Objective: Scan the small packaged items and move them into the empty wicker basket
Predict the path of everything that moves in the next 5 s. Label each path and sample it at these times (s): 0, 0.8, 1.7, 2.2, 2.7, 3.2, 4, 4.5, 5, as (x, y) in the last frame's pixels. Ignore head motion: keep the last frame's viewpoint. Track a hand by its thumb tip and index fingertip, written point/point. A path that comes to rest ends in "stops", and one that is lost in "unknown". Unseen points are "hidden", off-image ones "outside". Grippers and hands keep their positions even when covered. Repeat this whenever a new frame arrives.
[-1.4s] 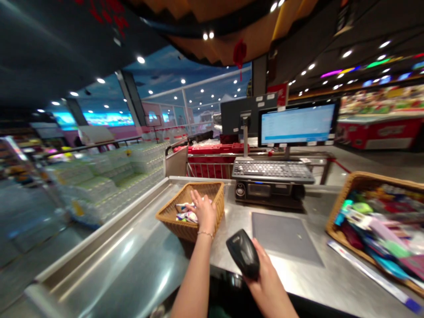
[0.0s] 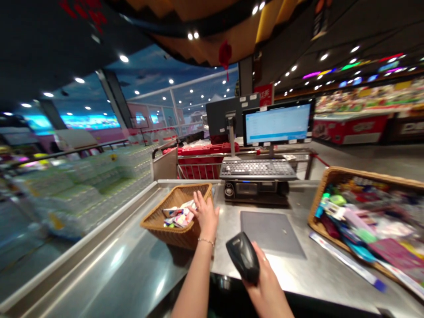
black handheld barcode scanner: (243, 257) (252, 257) (264, 257) (272, 257) (279, 258) (288, 260) (309, 264) (326, 271) (338, 277)
left hand: (217, 207)/(211, 199) (232, 209)/(227, 200) unknown
right hand: (249, 272)/(243, 245) (260, 274)/(254, 245) (271, 273)/(265, 244) (279, 273)/(272, 244) (286, 272)/(280, 246) (295, 274)/(291, 248) (314, 282)/(312, 252) (327, 281)/(328, 258) (340, 287)/(341, 264)

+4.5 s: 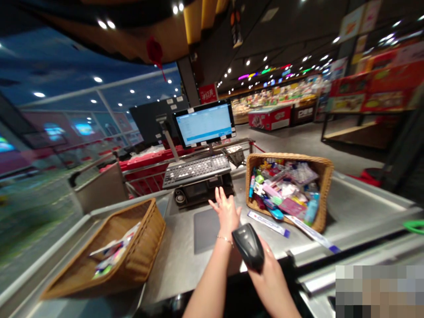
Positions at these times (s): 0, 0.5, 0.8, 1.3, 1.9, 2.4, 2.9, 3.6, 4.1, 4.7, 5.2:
black handheld barcode scanner: (249, 246) (257, 247) (262, 248) (265, 249) (264, 250) (261, 250) (261, 250) (260, 250) (261, 249) (258, 250) (257, 251)
long white package with blue end: (268, 223) (268, 223) (268, 223) (268, 223) (268, 230) (269, 231) (270, 233) (270, 235) (266, 228) (260, 219) (252, 215)
left hand: (239, 208)/(233, 198) (250, 210)/(244, 200) (255, 214)/(249, 204) unknown
right hand: (249, 255)/(251, 234) (257, 256)/(260, 234) (261, 256)/(263, 236) (266, 256)/(267, 237) (263, 257)/(265, 238) (262, 258)/(263, 237) (261, 258)/(262, 238) (260, 257)/(262, 237) (259, 257)/(261, 235) (260, 260)/(259, 238) (257, 262)/(257, 239)

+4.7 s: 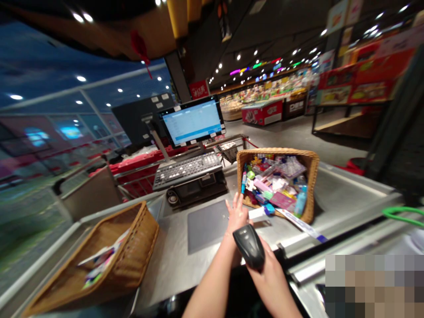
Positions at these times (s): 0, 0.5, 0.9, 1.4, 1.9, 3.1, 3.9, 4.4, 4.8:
black handheld barcode scanner: (249, 246) (248, 247) (247, 248) (246, 247) (246, 246) (234, 245) (218, 250) (212, 253) (207, 255)
long white package with blue end: (252, 215) (243, 212) (239, 213) (234, 213) (229, 213) (214, 215) (202, 217) (194, 219) (187, 222)
left hand: (249, 220)/(248, 216) (244, 218)/(242, 214) (241, 218)/(240, 215) (237, 218)/(236, 215) (231, 217)/(231, 215) (219, 219)/(218, 217) (208, 220)/(208, 217) (203, 222)/(202, 219) (197, 224)/(197, 222)
right hand: (250, 256)/(250, 234) (248, 258)/(249, 235) (248, 258)/(248, 236) (247, 258)/(249, 236) (248, 258)/(249, 237) (239, 259)/(238, 236) (226, 265)/(218, 243) (221, 269)/(211, 248) (215, 273)/(205, 252)

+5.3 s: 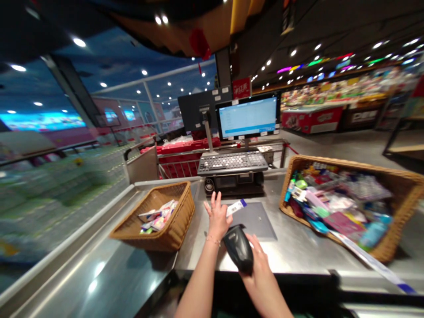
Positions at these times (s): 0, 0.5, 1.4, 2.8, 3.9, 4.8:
black handheld barcode scanner: (239, 248) (234, 250) (223, 249) (204, 246) (192, 248) (187, 252)
long white package with blue end: (228, 210) (223, 211) (212, 211) (196, 205) (184, 204) (161, 215)
right hand: (246, 265)/(238, 242) (240, 266)/(232, 244) (229, 263)/(222, 241) (212, 260)/(204, 238) (200, 261)/(193, 238) (194, 265)/(187, 239)

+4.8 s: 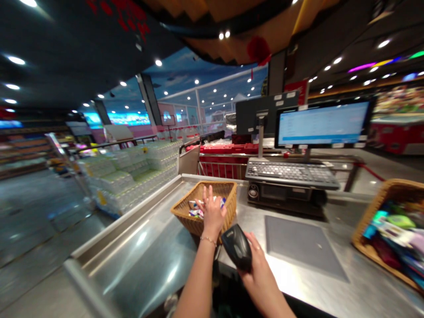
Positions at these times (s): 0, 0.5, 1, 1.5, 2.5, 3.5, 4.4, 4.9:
black handheld barcode scanner: (237, 247) (240, 248) (249, 249) (257, 251) (276, 253) (315, 266) (377, 296) outside
left hand: (223, 206)/(223, 200) (227, 208)/(228, 202) (237, 211)/(237, 204) (246, 213)/(247, 207) (268, 216)/(268, 208) (301, 226)/(302, 217) (354, 249)/(354, 240) (389, 263)/(390, 252)
right hand: (244, 263)/(238, 236) (248, 264)/(241, 237) (256, 264)/(249, 241) (266, 269)/(258, 240) (283, 269)/(278, 242) (322, 284)/(319, 255) (383, 312)/(381, 285) outside/(422, 303)

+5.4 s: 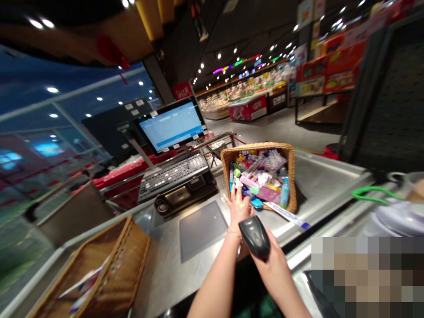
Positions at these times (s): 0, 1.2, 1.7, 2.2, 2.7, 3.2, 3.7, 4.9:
black handheld barcode scanner: (255, 238) (266, 237) (264, 237) (252, 243) (242, 247) (237, 249) (230, 255) (211, 264)
long white package with blue end: (287, 215) (287, 215) (283, 207) (250, 206) (224, 210) (211, 216) (205, 219) (190, 222)
left hand: (251, 208)/(250, 201) (278, 205)/(278, 207) (279, 207)/(279, 210) (246, 209)/(247, 210) (220, 214)/(222, 216) (206, 219)/(208, 221) (199, 221)/(203, 222) (184, 227)/(188, 230)
right hand: (252, 244)/(254, 226) (264, 241)/(270, 226) (262, 243)/(267, 226) (251, 250)/(252, 230) (243, 257)/(242, 237) (238, 261)/(237, 240) (232, 265)/(228, 245) (216, 277)/(208, 255)

